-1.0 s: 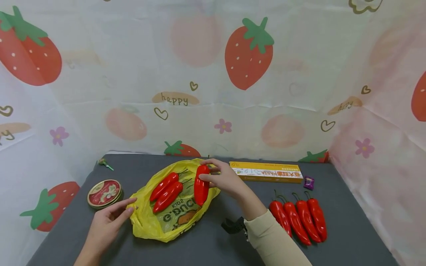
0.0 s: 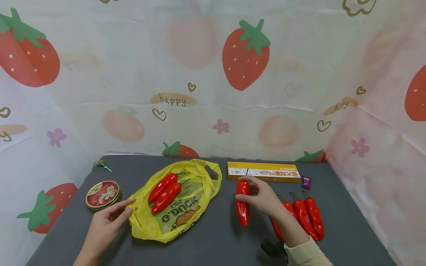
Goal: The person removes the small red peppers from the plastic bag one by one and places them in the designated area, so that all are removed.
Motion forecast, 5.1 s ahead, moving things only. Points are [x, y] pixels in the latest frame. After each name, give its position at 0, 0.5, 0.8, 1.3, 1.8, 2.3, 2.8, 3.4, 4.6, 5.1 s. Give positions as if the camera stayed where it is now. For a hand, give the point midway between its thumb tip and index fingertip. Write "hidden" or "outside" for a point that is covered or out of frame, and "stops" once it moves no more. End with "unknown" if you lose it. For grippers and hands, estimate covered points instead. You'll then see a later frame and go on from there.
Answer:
small red pepper: [243, 203] [258, 214] [262, 221] [267, 224] [268, 224] [271, 227] stops
right hand: [233, 183] [247, 194] [251, 200] [254, 203] [252, 198] [239, 190] [217, 183] [187, 175] [170, 187] [168, 187]

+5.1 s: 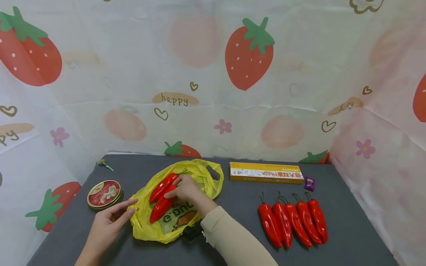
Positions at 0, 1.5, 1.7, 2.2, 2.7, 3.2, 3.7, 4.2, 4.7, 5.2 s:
small red pepper: [163, 204] [241, 211] [247, 219] [259, 225] stops
right hand: [170, 187] [229, 192] [236, 199] [243, 204] [243, 205] [244, 199] [232, 183] [202, 170] [178, 166] [169, 172]

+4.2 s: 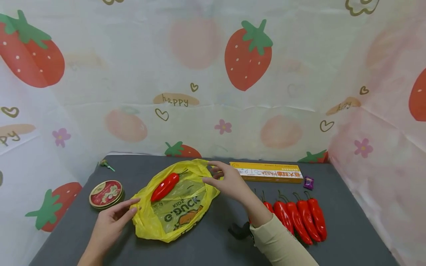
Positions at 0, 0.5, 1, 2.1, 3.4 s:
small red pepper: [165, 187] [165, 187] [164, 188] [170, 188] [236, 221]
right hand: [203, 169] [179, 166] [169, 172] [176, 169] [221, 205]

